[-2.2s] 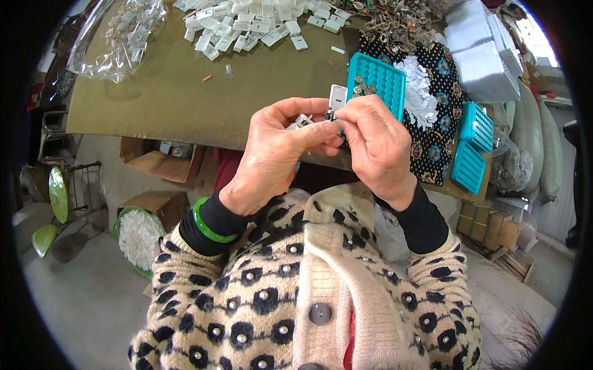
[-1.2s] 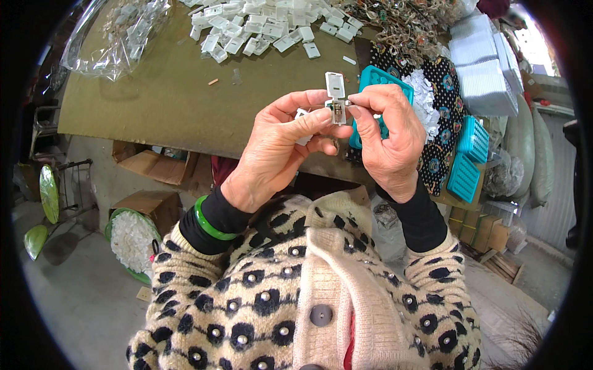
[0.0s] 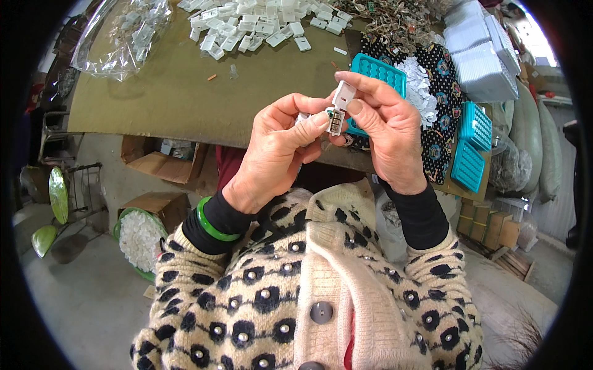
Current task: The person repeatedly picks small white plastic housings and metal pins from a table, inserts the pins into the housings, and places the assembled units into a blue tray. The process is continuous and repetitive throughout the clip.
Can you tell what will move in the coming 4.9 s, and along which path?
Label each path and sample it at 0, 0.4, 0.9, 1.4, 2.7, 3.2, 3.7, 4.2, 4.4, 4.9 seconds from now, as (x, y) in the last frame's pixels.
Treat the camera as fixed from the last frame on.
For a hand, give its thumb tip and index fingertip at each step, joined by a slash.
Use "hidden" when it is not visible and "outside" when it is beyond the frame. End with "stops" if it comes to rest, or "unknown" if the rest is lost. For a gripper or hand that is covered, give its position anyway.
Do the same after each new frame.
white hinged plastic housing: (339, 108) (341, 123) (323, 120) (329, 132) (347, 128) (347, 138) (340, 142) (332, 138) (328, 156) hidden
closed white plastic housing: (302, 119) (306, 125) (292, 131) hidden (317, 145) (317, 150) (311, 144) (304, 140) (296, 138) hidden
left hand: (323, 115)/(326, 107) (325, 121)/(328, 114) (306, 114)/(310, 107) (314, 118)/(315, 133) (333, 120)/(346, 110) (335, 128)/(348, 120) (332, 132)/(342, 126) (323, 127)/(333, 127) (322, 136)/(319, 131) (139, 12)/(138, 0)
right hand: (349, 103)/(341, 76) (355, 111)/(356, 99) (317, 130)/(313, 104) (317, 128)/(324, 113) (413, 135)/(414, 135) (372, 135)/(373, 133) (351, 136)/(354, 135) (348, 137)/(349, 134) (343, 142)/(342, 138) (376, 141)/(380, 137)

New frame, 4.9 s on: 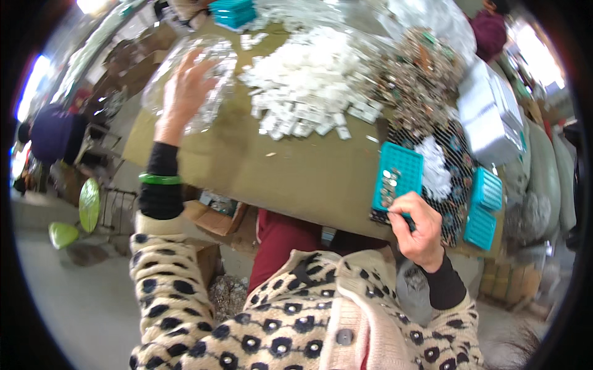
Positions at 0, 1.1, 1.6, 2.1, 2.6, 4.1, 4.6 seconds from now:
small circuit board with coiled LED wire: hidden hidden (388, 146) (363, 181) (356, 190) (365, 203) (351, 211)
left hand: (212, 78)/(211, 67) (344, 183)/(329, 195) (362, 158)/(369, 142) (358, 188)/(358, 174) (347, 197)/(346, 186) (353, 196)/(357, 208) (337, 205)/(338, 215)
right hand: (395, 213)/(397, 210) (416, 99)/(418, 99) (413, 169)/(404, 167) (367, 192)/(369, 173) (357, 197)/(358, 190) (374, 206)/(375, 209) (359, 212)/(363, 210)

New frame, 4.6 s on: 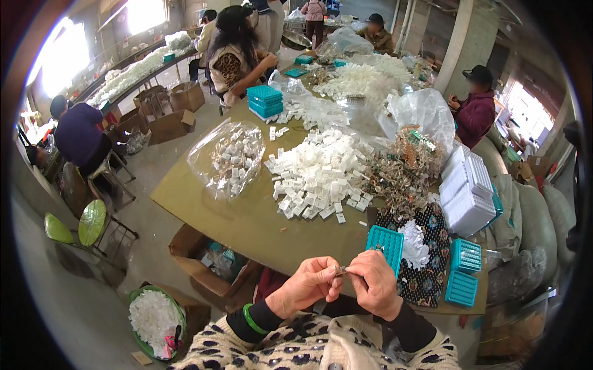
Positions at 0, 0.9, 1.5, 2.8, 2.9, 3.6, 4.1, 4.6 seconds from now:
white hinged plastic housing: hidden hidden (292, 195) (351, 248) (351, 249) (337, 246) stops
small circuit board with coiled LED wire: (342, 271) (352, 260) (349, 257) (363, 254) (361, 255) (346, 259) stops
left hand: (332, 265)/(332, 274) (240, 148)/(240, 146) (296, 199)/(297, 190) (349, 260)/(352, 245) (349, 262)/(351, 247) (338, 255)/(336, 249) (333, 254)/(330, 245) (333, 254)/(334, 249)
right hand: (348, 272)/(351, 269) (356, 263)/(356, 261) (353, 260)/(353, 257) (368, 257)/(369, 256) (366, 258)/(366, 257) (351, 264)/(352, 259) (347, 259)/(349, 258) (345, 263)/(348, 264)

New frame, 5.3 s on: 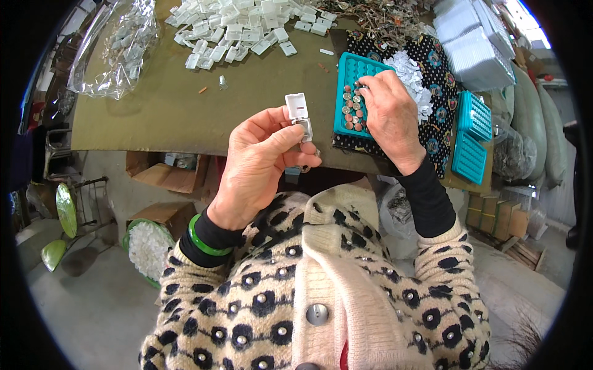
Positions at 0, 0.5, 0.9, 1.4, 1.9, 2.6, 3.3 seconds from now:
white hinged plastic housing: (299, 117) (300, 120) (300, 108) (300, 100) (315, 101) (317, 125) (320, 100)
small circuit board with coiled LED wire: (308, 148) (308, 152) (309, 145) (296, 111) (310, 114) (318, 165) (323, 139)
silver button battery: hidden hidden (358, 92) (347, 90) (317, 105) hidden hidden
left hand: (296, 123)/(302, 114) (305, 131)/(305, 119) (300, 122)/(304, 108) (301, 119)/(302, 96) (315, 123)/(314, 102) (317, 134)/(314, 125) (308, 112)/(317, 95)
right hand: (368, 89)/(366, 84) (367, 85)/(364, 77) (370, 93)/(358, 84) (355, 94)/(354, 89) (331, 118)/(324, 107) (365, 95)/(364, 88) (345, 102)/(349, 93)

